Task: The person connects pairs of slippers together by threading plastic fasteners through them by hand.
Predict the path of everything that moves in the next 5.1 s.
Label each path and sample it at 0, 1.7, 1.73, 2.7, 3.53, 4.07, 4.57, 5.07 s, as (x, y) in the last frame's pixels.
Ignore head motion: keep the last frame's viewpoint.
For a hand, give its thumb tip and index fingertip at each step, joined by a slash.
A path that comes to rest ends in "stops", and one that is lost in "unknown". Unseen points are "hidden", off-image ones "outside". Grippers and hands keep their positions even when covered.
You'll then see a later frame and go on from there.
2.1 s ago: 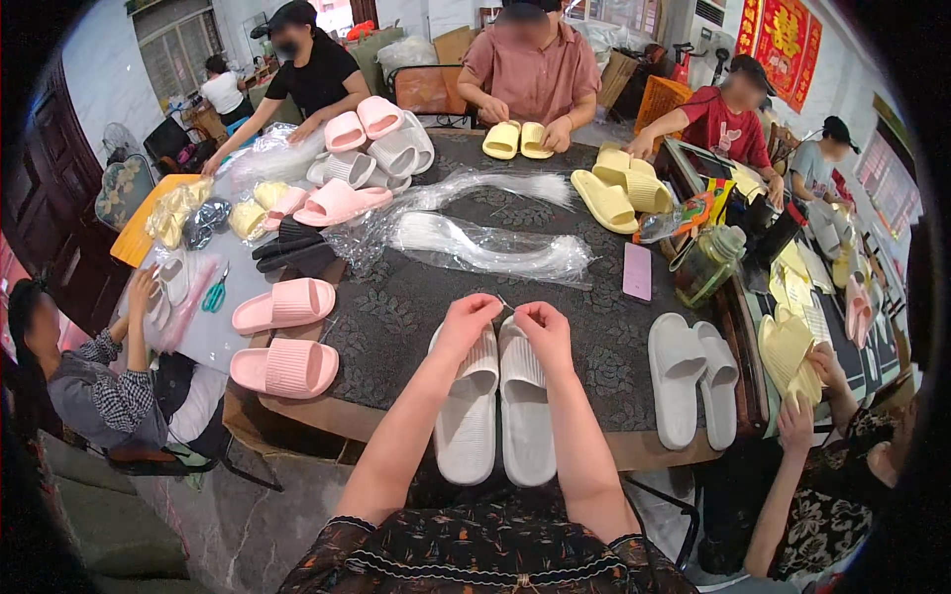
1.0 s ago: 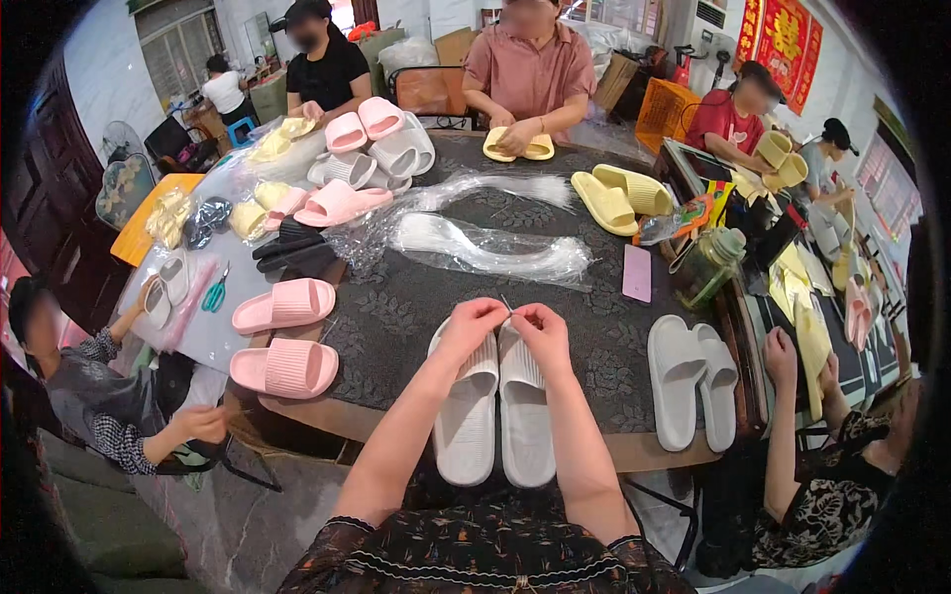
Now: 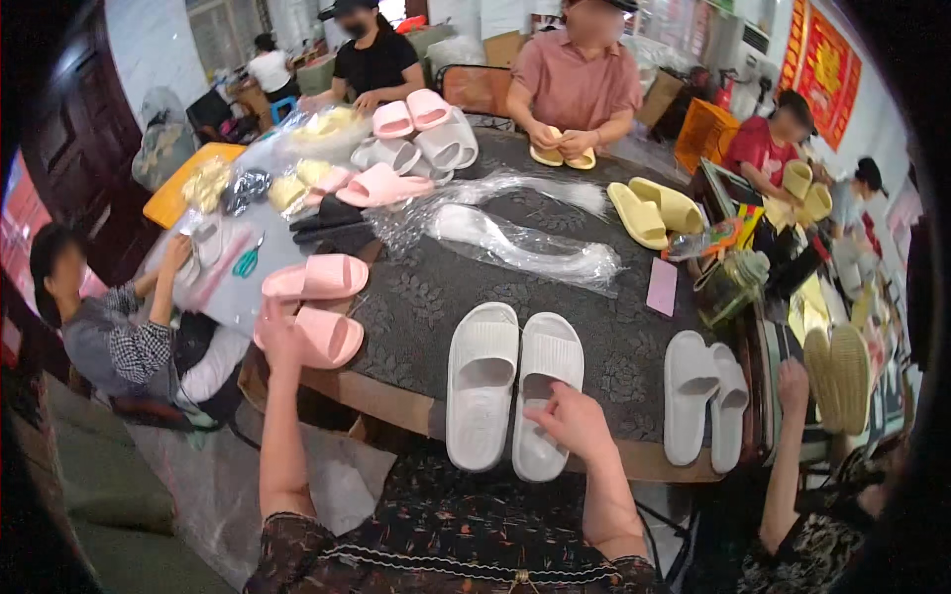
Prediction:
pair of light grey slippers: (514, 391) (717, 382) stops
pair of pink slippers: (314, 307) (504, 380) (502, 379) (510, 385) stops
left hand: (294, 323)/(281, 293) (506, 385)/(494, 372) (505, 388)/(493, 373) (534, 302)/(534, 299) (530, 305)/(531, 305) (533, 305)/(535, 305) stops
right hand: (529, 412)/(551, 403) (609, 343)/(619, 329) (589, 338)/(597, 326) (550, 308)/(551, 307) (544, 312)/(545, 313) stops

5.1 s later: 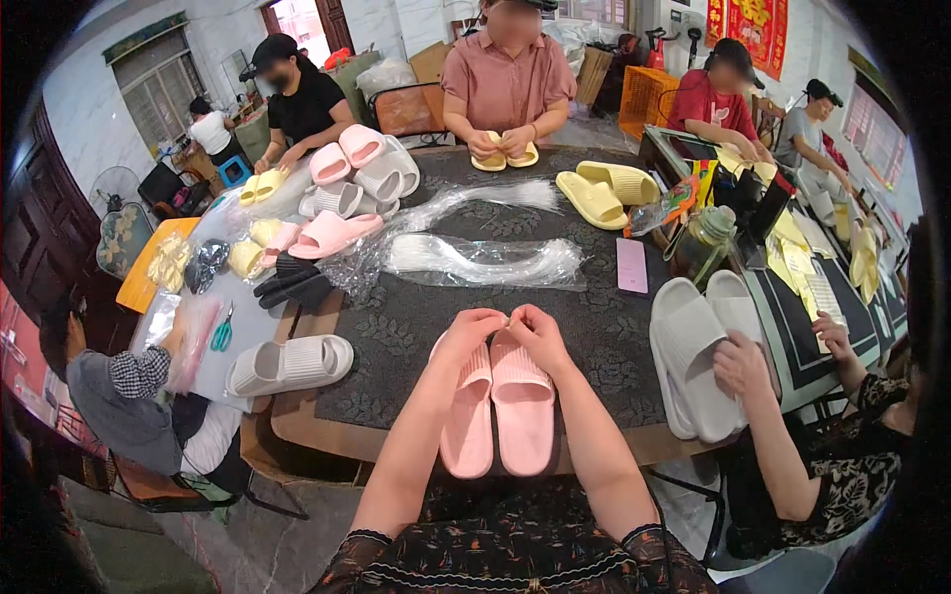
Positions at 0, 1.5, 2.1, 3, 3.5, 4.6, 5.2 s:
left hand: (504, 320)/(507, 321) (499, 309)/(500, 310) (498, 314)/(499, 313) (498, 316)/(499, 315) (495, 315)/(496, 313) (491, 314)/(492, 314) (487, 318)/(488, 315)

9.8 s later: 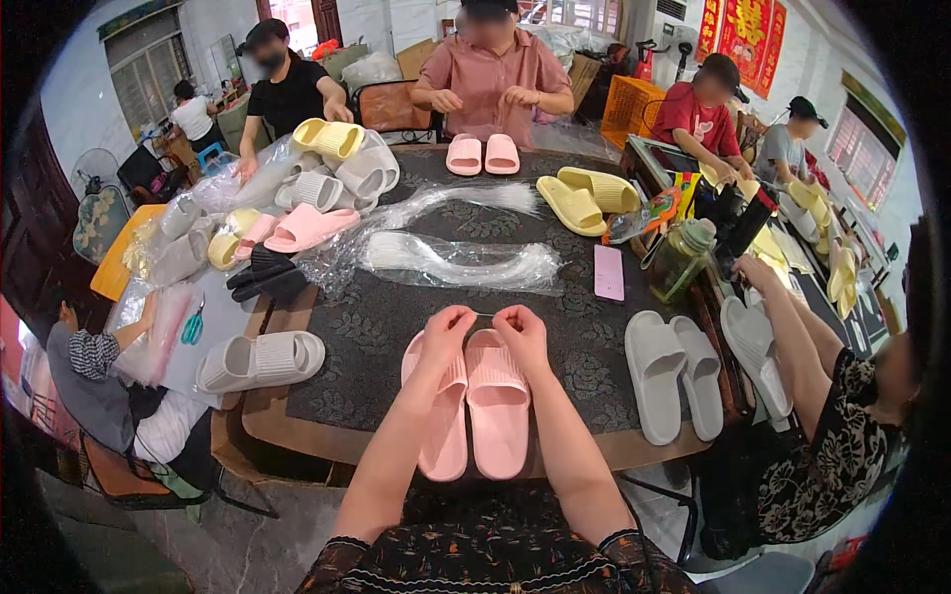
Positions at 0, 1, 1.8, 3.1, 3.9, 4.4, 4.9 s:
pair of pink slippers: (470, 404) (470, 404) (470, 404) (465, 404) (693, 355) (682, 352) (684, 358)
light grey slipper: (232, 364) (232, 364) (232, 364) (232, 364) (395, 403) (438, 403) (433, 400)
light grey slipper: (288, 356) (288, 356) (288, 356) (288, 356) (381, 331) (455, 335) (487, 346)
left hand: (474, 318)/(475, 317) (470, 316)/(471, 315) (477, 320)/(478, 318) (392, 294)/(384, 285) (387, 428)/(382, 374) (454, 427)/(440, 380) (455, 433)/(472, 387)
right hand: (495, 321)/(496, 320) (491, 324)/(494, 322) (493, 325)/(494, 323) (457, 406)/(488, 399) (697, 356)/(705, 360) (668, 364)/(690, 357) (486, 376)/(511, 326)

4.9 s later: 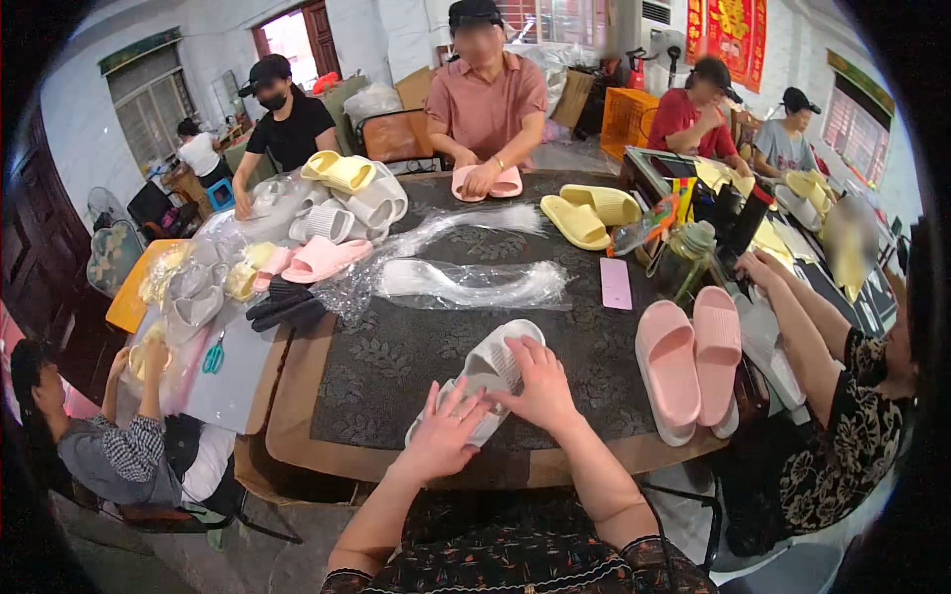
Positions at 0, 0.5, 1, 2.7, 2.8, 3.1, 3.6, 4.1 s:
light grey slipper: (450, 416) (441, 387) (441, 413) (468, 394) stops
light grey slipper: (499, 361) (517, 374) (552, 390) (522, 382) stops
left hand: (473, 446)/(487, 401) (475, 405)/(445, 367) (426, 403)/(428, 371) (468, 387)/(477, 356) (469, 386)/(478, 356) (471, 385)/(475, 353) (488, 326)/(479, 303) (501, 313)/(500, 293)
right hand: (500, 389)/(521, 340) (497, 400)/(544, 350) (582, 385)/(571, 339) (677, 230)/(670, 231) (691, 226)/(684, 227) (709, 213)/(705, 210) (711, 244)/(701, 244) (636, 347)/(638, 349)

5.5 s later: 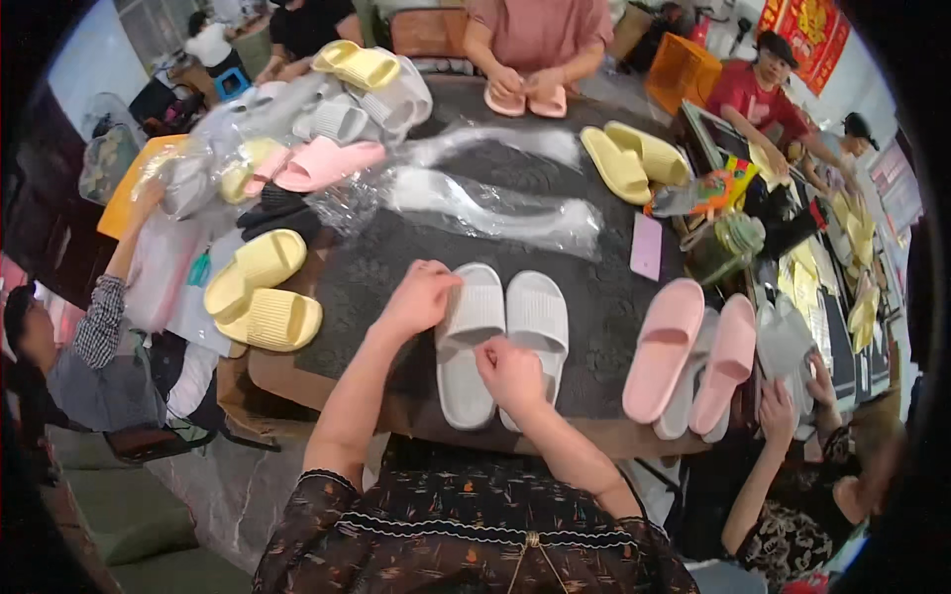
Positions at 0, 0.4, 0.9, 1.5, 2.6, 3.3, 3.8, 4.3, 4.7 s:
left hand: (444, 290)/(459, 282) (440, 292)/(451, 290) (421, 267)/(422, 265) (438, 260)/(443, 260) (541, 306)/(543, 305) (540, 306)/(545, 309) (536, 304)/(542, 298) (510, 269)/(516, 264) (500, 264)/(508, 257)
right hand: (480, 350)/(488, 355) (473, 347)/(481, 351) (540, 392)/(542, 389) (601, 346)/(595, 355) (525, 351)/(525, 344) (523, 347)/(523, 340) (540, 361)/(533, 345) (524, 287)/(528, 275) (511, 282)/(512, 278)

